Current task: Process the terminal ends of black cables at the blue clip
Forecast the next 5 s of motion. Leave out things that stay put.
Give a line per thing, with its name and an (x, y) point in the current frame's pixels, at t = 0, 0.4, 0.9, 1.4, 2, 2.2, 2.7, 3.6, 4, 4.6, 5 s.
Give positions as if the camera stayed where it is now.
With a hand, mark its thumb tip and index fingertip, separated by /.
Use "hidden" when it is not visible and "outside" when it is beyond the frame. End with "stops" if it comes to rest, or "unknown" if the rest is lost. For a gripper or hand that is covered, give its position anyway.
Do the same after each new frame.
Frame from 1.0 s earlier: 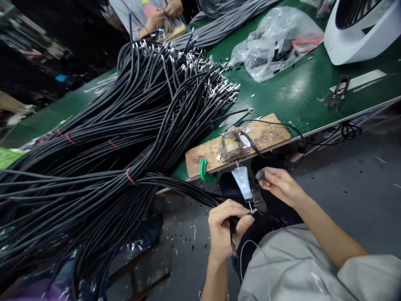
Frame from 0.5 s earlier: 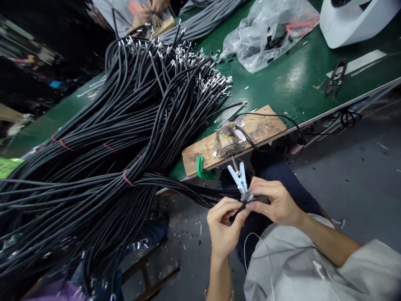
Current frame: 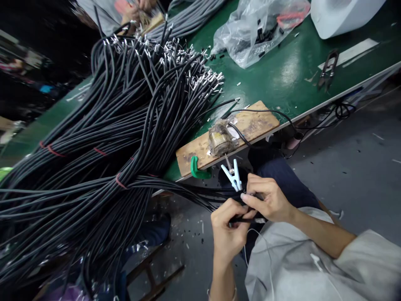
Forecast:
left hand: (250, 211)/(248, 221) (244, 203)/(243, 209) (241, 203)/(246, 215) (230, 200)/(236, 223) (245, 205)/(246, 210) (241, 205)/(240, 207) (238, 198)/(240, 204) (242, 202)/(247, 205) (235, 199)/(240, 219) (248, 201)/(247, 208) (247, 203)/(247, 211)
right hand: (242, 195)/(255, 207) (241, 196)/(244, 201) (242, 190)/(243, 193) (237, 199)/(244, 190) (241, 184)/(238, 177) (234, 162)/(225, 177) (236, 158)/(222, 177) (249, 192)/(250, 202) (246, 197)/(241, 198) (246, 194)/(247, 198) (256, 190)/(252, 185)

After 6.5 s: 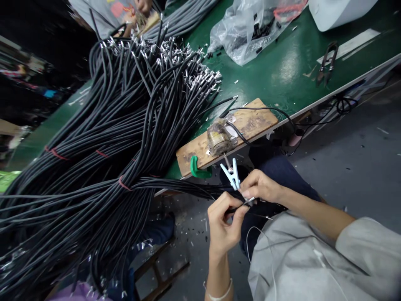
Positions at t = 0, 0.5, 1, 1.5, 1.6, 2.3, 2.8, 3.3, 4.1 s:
bundle of black cables tied with a red band: (125, 183) (124, 183) (123, 183) (124, 184) (124, 184) (124, 184) (121, 195) hidden (152, 172)
left hand: (247, 206)/(244, 217) (237, 196)/(235, 209) (241, 206)/(239, 216) (234, 221)/(239, 226) (232, 221)/(237, 228) (156, 174)/(141, 163) (162, 180)/(135, 165) (31, 206)/outside (130, 165)/(120, 150)
right hand: (240, 192)/(250, 199) (233, 161)/(222, 177) (250, 163)/(240, 172) (262, 166)/(256, 169) (264, 165)/(259, 168) (236, 207)/(226, 189) unknown

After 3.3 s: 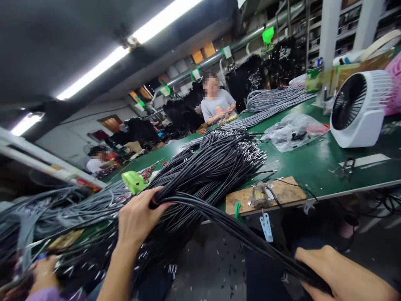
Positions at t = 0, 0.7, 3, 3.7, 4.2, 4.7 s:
bundle of black cables tied with a red band: (154, 199) (206, 205) (23, 90) outside hidden (120, 210)
left hand: (172, 200)/(163, 189) (199, 195)/(199, 185) (15, 110)/outside unknown
right hand: (304, 282)/(292, 271) (272, 153)/(270, 142) (207, 216)/(199, 204) (216, 191)/(213, 186) (206, 191)/(203, 185) (198, 177)/(205, 161)

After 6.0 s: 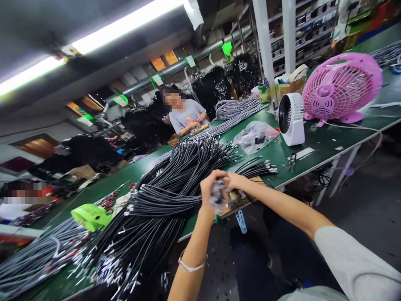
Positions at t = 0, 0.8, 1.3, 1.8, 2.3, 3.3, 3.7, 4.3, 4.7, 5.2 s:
bundle of black cables tied with a red band: (204, 199) (197, 213) (191, 218) (193, 218) (194, 217) (194, 216) (194, 217) (194, 216) stops
left hand: (227, 183)/(223, 186) (284, 290)/(282, 280) (226, 258)/(229, 262) (244, 260)/(245, 259) (241, 251)/(246, 267) (247, 252)/(248, 258) (242, 251)/(244, 261) (241, 248)/(244, 262) (248, 246)/(245, 254) (246, 236)/(243, 244)

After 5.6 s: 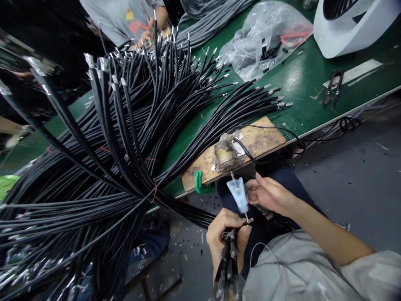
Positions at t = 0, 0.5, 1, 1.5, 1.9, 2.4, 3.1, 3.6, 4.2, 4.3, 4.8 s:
bundle of black cables tied with a red band: (154, 191) (154, 193) (155, 193) (156, 189) (157, 191) (155, 195) (155, 195) (156, 196) (156, 199) (155, 197) (155, 196)
left hand: (251, 223)/(246, 227) (247, 232)/(248, 242) (249, 231)/(254, 233) (250, 217)/(255, 216) (249, 235)/(247, 238) (251, 234)/(251, 234) (255, 232)/(256, 239) (254, 230)/(258, 238) (250, 231)/(255, 243) (246, 230)/(251, 241) (242, 224)/(248, 236)
right hand: (254, 174)/(245, 196) (253, 236)/(249, 237) (242, 186)/(248, 204) (244, 179)/(233, 198) (262, 199)/(260, 200) (254, 223)/(256, 236) (251, 221)/(252, 210) (258, 225)/(258, 217) (254, 233)/(250, 226) (247, 224)/(251, 227) (252, 221)/(247, 214)

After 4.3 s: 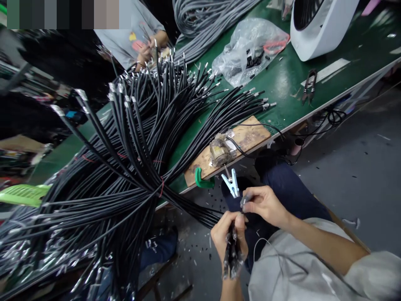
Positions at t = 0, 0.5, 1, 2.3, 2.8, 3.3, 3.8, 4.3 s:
left hand: (241, 215)/(247, 225) (237, 209)/(243, 221) (248, 213)/(247, 218) (243, 219)/(246, 219) (249, 218)/(251, 220) (244, 212)/(242, 214) (240, 213)/(246, 229) (242, 213)/(244, 217)
right hand: (240, 207)/(245, 211) (244, 205)/(241, 200) (241, 206)/(255, 212) (250, 211)/(252, 211) (246, 200)/(254, 211) (246, 202)/(246, 210) (241, 209)/(240, 206) (243, 205)/(245, 208)

